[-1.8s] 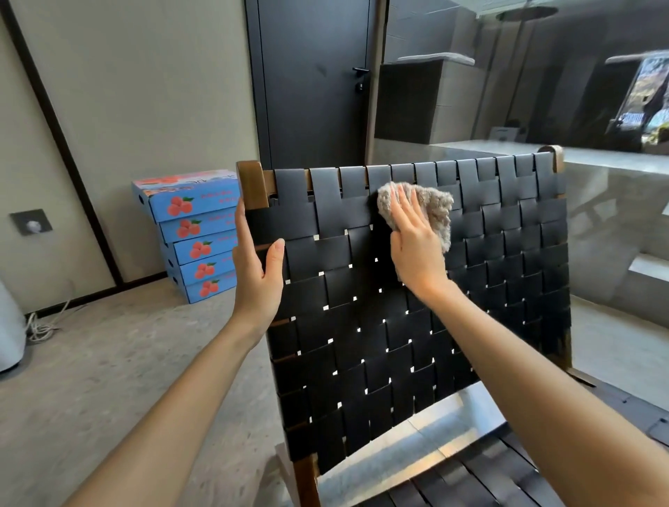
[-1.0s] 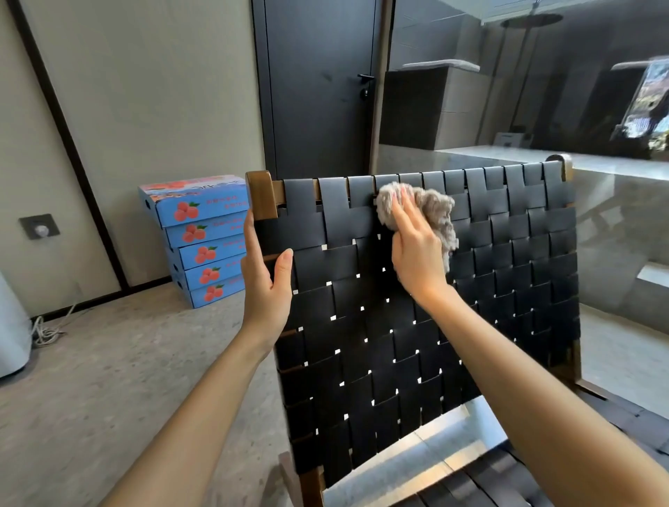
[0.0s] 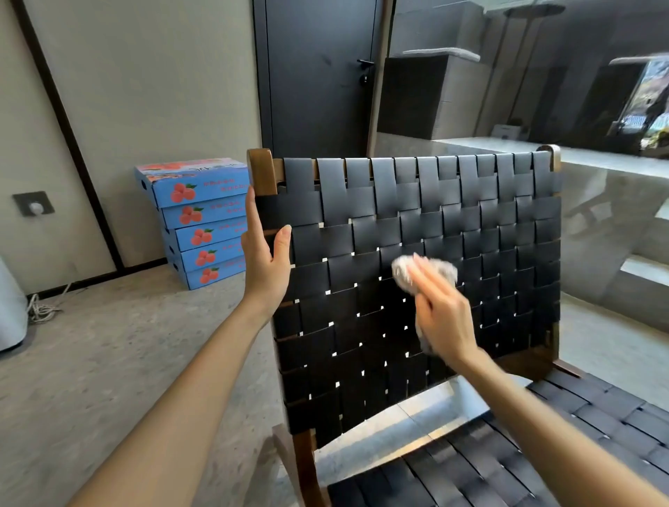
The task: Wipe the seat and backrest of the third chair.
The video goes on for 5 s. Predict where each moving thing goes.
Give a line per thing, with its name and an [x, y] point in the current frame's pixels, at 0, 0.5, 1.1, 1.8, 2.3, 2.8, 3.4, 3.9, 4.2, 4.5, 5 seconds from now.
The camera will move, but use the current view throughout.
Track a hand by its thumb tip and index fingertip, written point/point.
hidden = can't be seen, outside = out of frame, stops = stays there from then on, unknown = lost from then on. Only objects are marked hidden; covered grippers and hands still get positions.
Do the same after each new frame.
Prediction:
grey fluffy cleaning cloth: [426, 284] [389, 218] [366, 186] [370, 221] [351, 295] [316, 206] [336, 398] [352, 267] [371, 393] [393, 252] [407, 325]
left hand: [287, 222]/[249, 189] [290, 221]/[251, 188] [288, 222]/[247, 188] [293, 221]/[250, 188] [283, 272]/[253, 227] [269, 311]/[263, 267] [259, 385]/[273, 339] [291, 373]/[270, 314] [296, 370]/[278, 314] [302, 368]/[307, 315] [293, 374]/[305, 321]
right hand: [421, 289]/[410, 260] [371, 239]/[362, 199] [345, 184]/[328, 144] [354, 245]/[336, 211] [330, 320]/[314, 285] [286, 211]/[266, 165] [321, 435]/[284, 415] [328, 292]/[318, 244] [371, 429]/[339, 389] [385, 278]/[375, 235] [389, 347]/[385, 306]

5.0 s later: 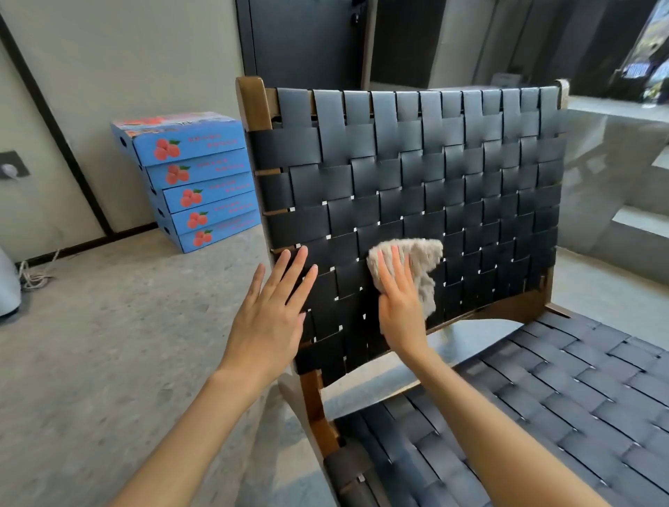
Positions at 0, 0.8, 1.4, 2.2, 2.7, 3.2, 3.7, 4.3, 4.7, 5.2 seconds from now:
grey fluffy cleaning cloth: [409, 270] [409, 215] [368, 185] [360, 208] [373, 336] [406, 205] [413, 306] [435, 167] [443, 153] [446, 251]
left hand: [297, 319]/[307, 266] [296, 321]/[307, 267] [310, 305]/[296, 241] [298, 301]/[275, 234] [280, 297]/[290, 241] [304, 299]/[323, 251] [301, 313]/[322, 263] [310, 285]/[334, 240] [321, 276]/[343, 230] [322, 274]/[344, 232]
right hand: [391, 292]/[387, 251] [391, 237]/[387, 191] [366, 211]/[353, 165] [357, 240]/[339, 206] [370, 379]/[340, 348] [395, 230]/[380, 180] [415, 325]/[396, 295] [420, 196]/[418, 144] [441, 175]/[427, 137] [431, 278]/[430, 233]

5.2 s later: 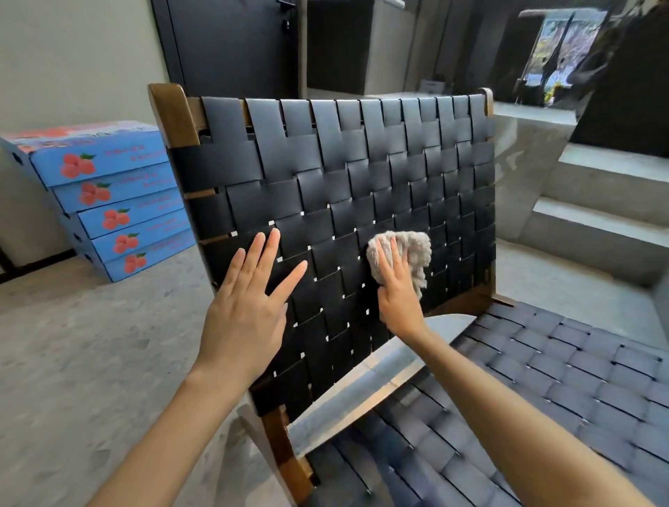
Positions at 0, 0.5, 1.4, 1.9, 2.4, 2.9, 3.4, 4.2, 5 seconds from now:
grey fluffy cleaning cloth: [401, 259] [400, 200] [411, 182] [421, 245] [431, 153] [447, 256] [456, 135] [460, 186] [433, 189]
left hand: [276, 301]/[296, 252] [294, 287]/[311, 242] [318, 271]/[333, 232] [353, 229]/[371, 191] [370, 212]/[386, 173] [387, 210]/[399, 177] [394, 203]/[407, 172] [381, 214]/[389, 183] [358, 226]/[366, 194]
right hand: [390, 287]/[384, 242] [393, 216]/[390, 170] [403, 202]/[405, 155] [404, 263]/[405, 227] [416, 159]/[422, 123] [432, 261]/[436, 236] [432, 135]/[446, 106] [446, 185]/[459, 156] [417, 193]/[430, 161]

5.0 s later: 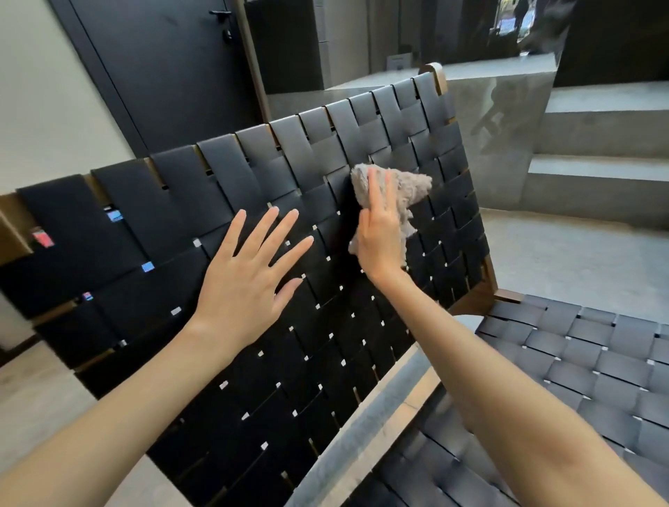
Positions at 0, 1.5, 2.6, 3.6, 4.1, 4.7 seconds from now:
grey fluffy cleaning cloth: [389, 201] [441, 282] [399, 294] [283, 210] [348, 385] outside
left hand: [298, 275]/[303, 232] [295, 294]/[303, 247] [262, 330]/[269, 279] [187, 384]/[194, 322] [189, 413]/[202, 357] outside/[248, 454]
right hand: [370, 210]/[377, 170] [428, 281]/[443, 251] [383, 300]/[389, 263] [253, 224]/[247, 171] [343, 411]/[322, 370] outside

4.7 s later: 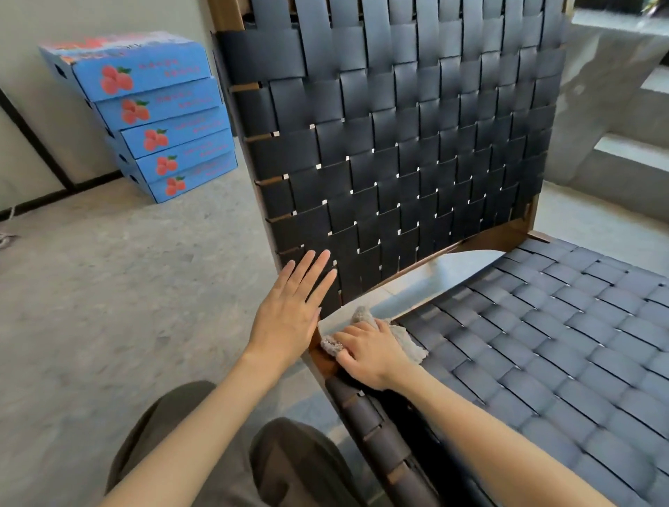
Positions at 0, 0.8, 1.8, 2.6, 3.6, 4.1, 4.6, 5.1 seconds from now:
grey fluffy cleaning cloth: [376, 337] [483, 267] [435, 338] [357, 355] [228, 66] [256, 174] [295, 328] [317, 391]
left hand: [317, 307]/[328, 262] [418, 328]/[413, 298] [396, 340]/[398, 325] [353, 322]/[355, 305] [199, 14]/outside [246, 164]/[252, 144] [286, 311]/[295, 303] [298, 376]/[299, 379]
right hand: [338, 343]/[329, 339] [467, 280]/[469, 283] [429, 308]/[413, 296] [376, 309]/[374, 308] [220, 28]/[249, 3] [254, 177]/[256, 161] [299, 333]/[299, 326] [308, 375]/[320, 365]

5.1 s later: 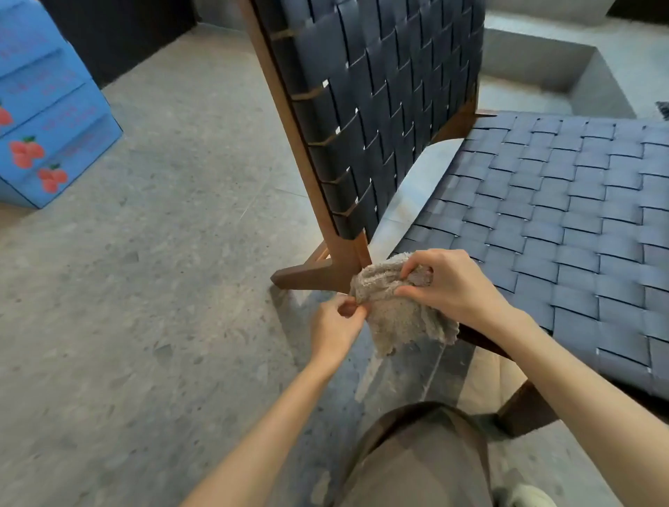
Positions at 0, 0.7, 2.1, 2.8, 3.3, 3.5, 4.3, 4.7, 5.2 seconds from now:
grey fluffy cleaning cloth: [400, 304] [395, 284] [661, 405] [537, 432] [556, 401] [560, 405] [532, 414] [508, 426] [442, 382]
left hand: [367, 304]/[366, 306] [390, 299]/[382, 286] [578, 377]/[550, 367] [491, 376]/[478, 366] [516, 378]/[503, 358] [535, 388]/[539, 373] [522, 405]/[523, 397] [501, 417]/[496, 411] [430, 364]/[419, 346]
right hand: [395, 292]/[402, 279] [398, 297]/[397, 288] outside [609, 477]/[617, 471] [615, 415]/[633, 414] [588, 406]/[592, 398] [548, 423]/[548, 417] [527, 431]/[537, 421] [462, 393]/[478, 394]

